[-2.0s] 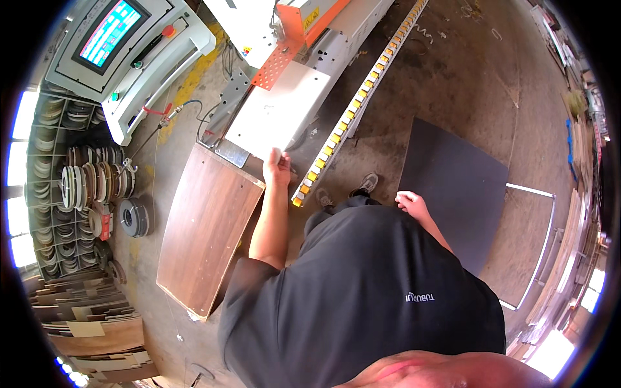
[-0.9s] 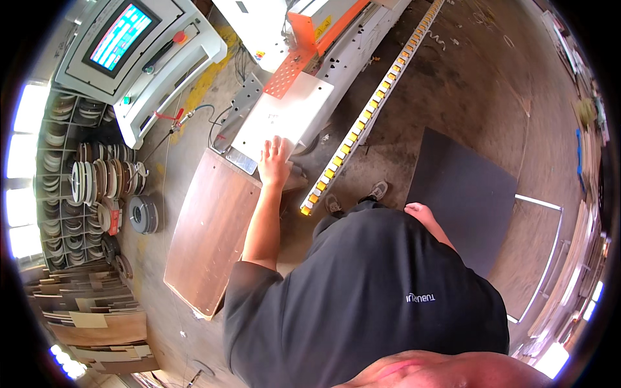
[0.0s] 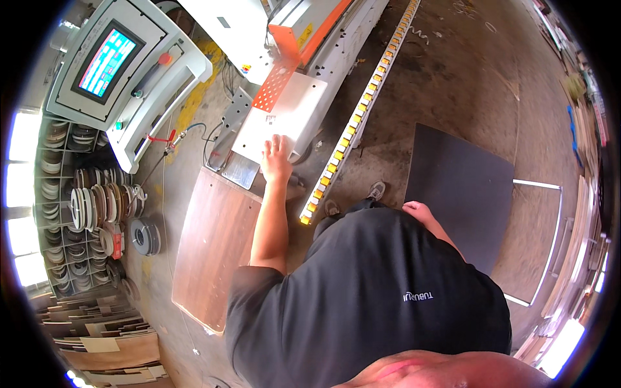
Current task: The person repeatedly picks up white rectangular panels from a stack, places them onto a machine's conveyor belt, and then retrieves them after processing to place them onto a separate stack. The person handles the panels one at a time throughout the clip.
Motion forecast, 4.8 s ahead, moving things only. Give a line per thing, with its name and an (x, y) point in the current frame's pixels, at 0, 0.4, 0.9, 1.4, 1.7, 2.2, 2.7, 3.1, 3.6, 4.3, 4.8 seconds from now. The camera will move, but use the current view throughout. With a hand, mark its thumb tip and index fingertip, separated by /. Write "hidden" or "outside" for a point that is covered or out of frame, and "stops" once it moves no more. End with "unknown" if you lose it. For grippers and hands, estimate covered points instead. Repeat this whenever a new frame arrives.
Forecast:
wide white panel: (282, 116) (289, 105) (332, 83) (377, 78) hidden hidden hidden hidden hidden hidden hidden
short narrow white panel: hidden hidden (441, 283) (441, 283) (444, 283) (446, 292) (442, 295) (435, 299) (466, 267) (407, 223) (365, 179)
long narrow white panel: hidden hidden (444, 296) (444, 296) (444, 296) (444, 296) (452, 292) (444, 291) (471, 226) (356, 193) (317, 153)
left hand: (282, 160)/(282, 136) (287, 146)/(288, 123) (319, 124)/(319, 107) (349, 256)/(351, 250) (355, 258)/(353, 253) (370, 257)/(367, 254) (373, 258)/(369, 254) (379, 255)/(376, 252) (418, 237)/(415, 234) (384, 215)/(384, 215) (344, 184)/(346, 189)
right hand: (403, 208)/(403, 207) (407, 223)/(407, 223) (404, 262)/(403, 261) (408, 277)/(407, 279) (426, 276)/(421, 286) (427, 284)/(423, 296) (420, 285)/(417, 294) (409, 295)/(409, 307) (441, 284)/(452, 282) (422, 235)/(428, 218) (393, 205)/(398, 179)

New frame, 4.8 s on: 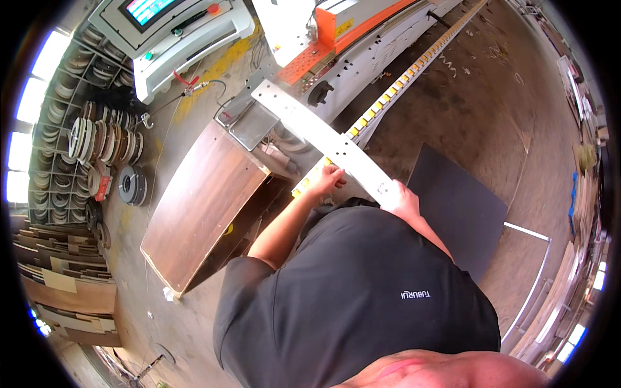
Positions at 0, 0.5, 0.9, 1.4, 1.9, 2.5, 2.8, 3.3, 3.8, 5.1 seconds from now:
short narrow white panel: (366, 170) (347, 138) (347, 137) (346, 138) (349, 139) (347, 139) (349, 140) (349, 139) hidden (349, 138)
long narrow white panel: (326, 137) (315, 112) (313, 111) (314, 109) (314, 112) (313, 111) (315, 109) (315, 108) hidden (317, 110)
left hand: (345, 169)/(345, 176) (332, 162)/(331, 163) (333, 166)/(331, 164) (333, 165)/(330, 163) (334, 164)/(331, 162) (333, 164)/(332, 162) (333, 164)/(332, 163) (332, 165)/(331, 164) (332, 165)/(331, 163) (258, 77)/(261, 59)
right hand: (386, 204)/(396, 181) (367, 174)/(378, 145) stops

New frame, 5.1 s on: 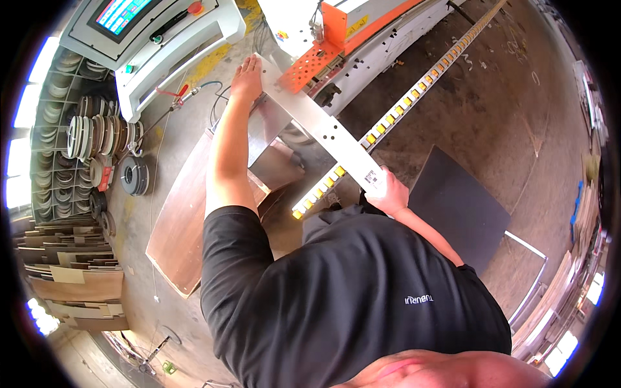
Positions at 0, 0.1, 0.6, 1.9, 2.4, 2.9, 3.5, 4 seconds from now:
left hand: (253, 80)/(256, 59) (258, 85)/(262, 67) (260, 70)/(247, 67) (258, 73)/(246, 69) (259, 62)/(242, 66) (238, 76)/(243, 73) (351, 160)/(353, 166) (347, 157)/(350, 162)

